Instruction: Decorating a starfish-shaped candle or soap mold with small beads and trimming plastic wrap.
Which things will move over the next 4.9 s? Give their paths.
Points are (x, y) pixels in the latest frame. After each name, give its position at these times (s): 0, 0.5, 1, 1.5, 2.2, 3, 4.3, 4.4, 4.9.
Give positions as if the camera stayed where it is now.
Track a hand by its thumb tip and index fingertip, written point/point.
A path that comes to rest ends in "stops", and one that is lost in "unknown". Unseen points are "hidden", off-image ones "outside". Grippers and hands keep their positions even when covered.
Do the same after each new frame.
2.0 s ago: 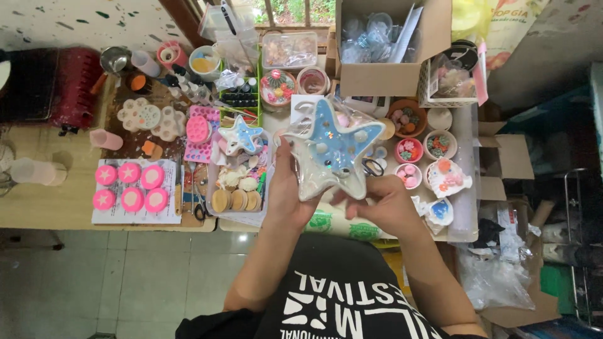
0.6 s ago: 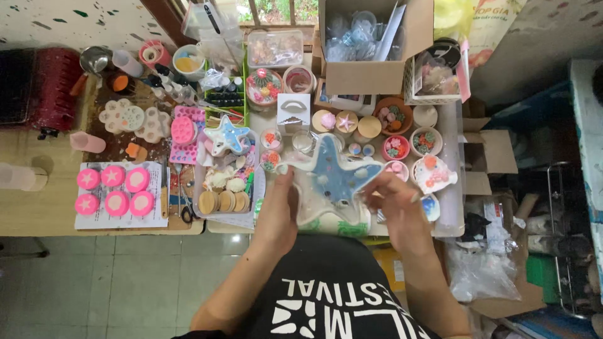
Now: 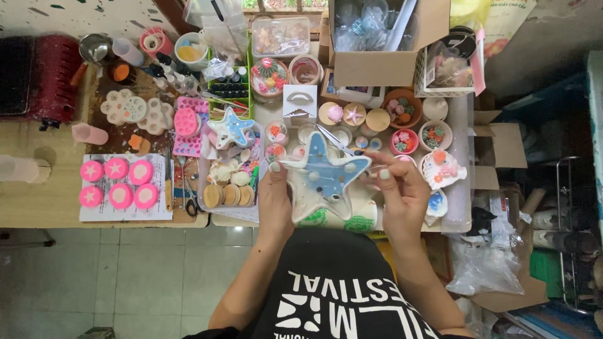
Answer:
large blue and white starfish candle dish: (323, 178) (332, 184) (333, 183) (332, 178) (328, 170) (340, 202) (347, 218) (359, 216) (491, 244)
piece of clear plastic wrap: (322, 181) (327, 186) (325, 186) (320, 186) (306, 211) (292, 189) (298, 187) (310, 187) (447, 205)
left hand: (275, 163)/(300, 161) (287, 165)/(301, 165) (291, 164)/(311, 168) (307, 162)/(315, 163) (306, 170)/(316, 161) (292, 177)/(286, 182) (294, 153)/(304, 154) (307, 157)/(313, 158) (444, 167)/(440, 173)
right hand: (383, 169)/(379, 172) (390, 158)/(388, 163) (367, 152)/(368, 153) (374, 164)/(368, 163) (369, 224)/(372, 214) (399, 214)/(377, 210) (407, 256)/(387, 239) (420, 253)/(397, 237) (539, 301)/(509, 280)

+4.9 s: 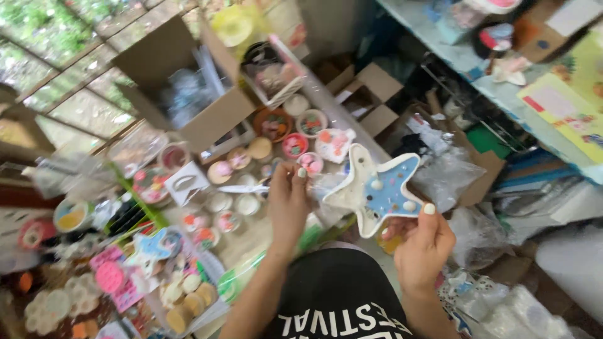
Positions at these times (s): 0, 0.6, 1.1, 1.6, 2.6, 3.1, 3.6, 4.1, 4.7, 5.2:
large blue and white starfish candle dish: (374, 191) (539, 143) (602, 136) (499, 119) outside outside outside outside outside outside
piece of clear plastic wrap: (320, 191) (404, 135) hidden hidden hidden hidden hidden hidden hidden hidden
left hand: (294, 168)/(296, 173) (397, 125)/(393, 127) (511, 110)/(519, 80) (520, 103)/(518, 73) outside outside outside outside outside outside
right hand: (431, 207)/(405, 207) outside/(583, 166) outside (539, 145)/(517, 143) (249, 264)/(246, 262) (245, 268)/(238, 267) (248, 267)/(243, 269) (244, 264)/(243, 267) (245, 264)/(240, 270) (199, 249)/(202, 246)

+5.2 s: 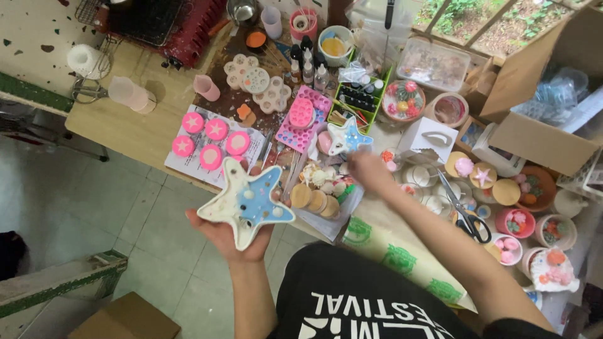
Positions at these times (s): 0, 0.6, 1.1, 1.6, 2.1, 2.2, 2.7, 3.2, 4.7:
large blue and white starfish candle dish: (245, 202) (248, 213) (229, 218) (220, 245) (217, 255) (218, 256) (221, 258) (334, 217) (446, 260)
long wooden skewer: hidden hidden hidden hidden hidden (280, 170) (259, 161) (567, 241) outside
left hand: (186, 212)/(240, 163) (192, 221)/(243, 174) (174, 235)/(218, 185) (166, 265)/(212, 211) (163, 276)/(209, 221) (165, 276)/(212, 222) (168, 281)/(212, 224) (254, 194)/(353, 163) (378, 212)/(457, 201)
right hand: (350, 162)/(353, 162) (354, 102)/(353, 102) (363, 108)/(363, 107) (328, 122)/(328, 119) (292, 160)/(295, 159) (293, 160)/(297, 160) (262, 155)/(261, 150) (557, 255)/(528, 237) (567, 315)/(570, 304)

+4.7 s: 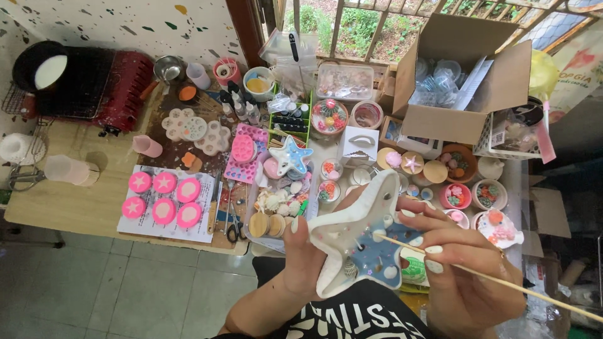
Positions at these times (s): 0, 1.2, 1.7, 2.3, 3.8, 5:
large blue and white starfish candle dish: (363, 240) (380, 263) (373, 260) (375, 259) (389, 257) (385, 271)
long wooden skewer: (490, 277) (528, 278) (491, 289) (509, 278) (553, 276) (547, 311)
left hand: (292, 215)/(367, 190) (294, 218)/(416, 209) (301, 218)/(393, 209) (300, 214)/(390, 208) (307, 211)/(428, 207) (301, 224)/(421, 212)
right hand: (434, 251)/(436, 242) (511, 297)/(522, 262) (437, 268)/(464, 250) (454, 248)/(471, 242) (582, 283)/(583, 266) (526, 309)/(537, 290)

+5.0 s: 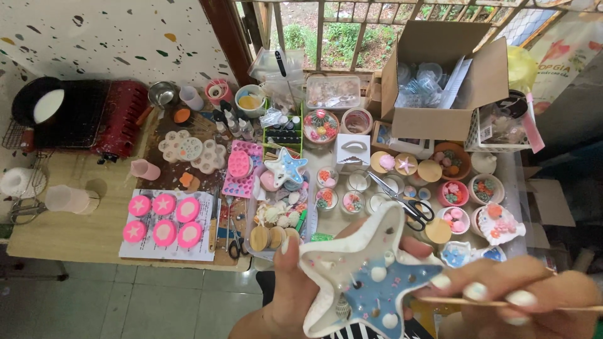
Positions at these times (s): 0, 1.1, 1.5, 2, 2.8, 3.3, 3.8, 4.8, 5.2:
large blue and white starfish candle dish: (366, 275) (369, 276) (369, 274) (366, 270) (362, 266) (364, 269) (366, 272) (366, 255) (371, 271)
long wooden skewer: (523, 305) (495, 286) (493, 284) (494, 259) (508, 203) (508, 282) (509, 287) (515, 204) (510, 260)
left hand: (282, 233)/(401, 218) (297, 226)/(380, 225) (297, 227)/(382, 223) (297, 225)/(390, 220) (281, 210)/(392, 208) (285, 221)/(394, 215) (286, 231)/(398, 219) (288, 198)/(386, 204) (302, 239)/(403, 218)
right hand: (504, 305)/(512, 286) (432, 266)/(463, 248) (435, 255)/(453, 242) (433, 238)/(448, 235) (451, 212)/(458, 203) (456, 255)/(485, 254) (450, 260)/(478, 256) (485, 193)/(501, 194) (500, 254)/(515, 247)

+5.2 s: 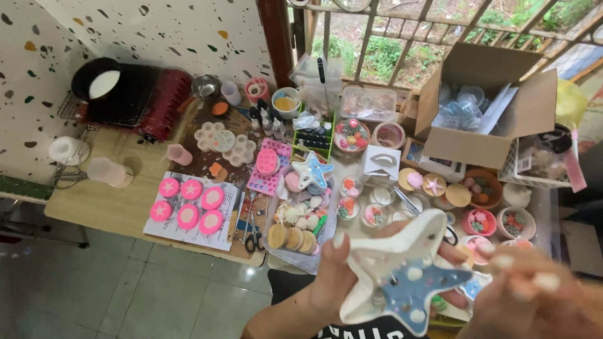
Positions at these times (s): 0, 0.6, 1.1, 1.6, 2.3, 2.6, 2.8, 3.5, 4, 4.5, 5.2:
large blue and white starfish candle dish: (401, 273) (392, 266) (382, 243) (406, 297) (411, 297) (411, 291) (414, 286) (417, 305) (416, 302) (411, 286) (393, 292)
long wooden skewer: (542, 284) (470, 310) (552, 250) (547, 272) (509, 286) (514, 292) (550, 257) (526, 278) (526, 276) (569, 232) (556, 269)
left hand: (337, 230)/(438, 225) (344, 231)/(426, 219) (318, 188)/(403, 204) (356, 219)/(420, 260) (367, 220)/(433, 260) (367, 214)/(430, 258) (364, 210)/(439, 246) (376, 224)/(439, 276) (378, 221)/(441, 273) (364, 202)/(446, 249) (316, 242)/(426, 237)
right hand: (531, 277)/(549, 272) (423, 277)/(459, 278) (533, 255)/(540, 247) (498, 316)/(518, 277) (456, 266)/(476, 257) (444, 254)/(463, 256) (491, 235)/(499, 234) (452, 264)/(471, 256) (454, 259)/(472, 252) (547, 224)/(562, 216) (533, 262)/(557, 257)

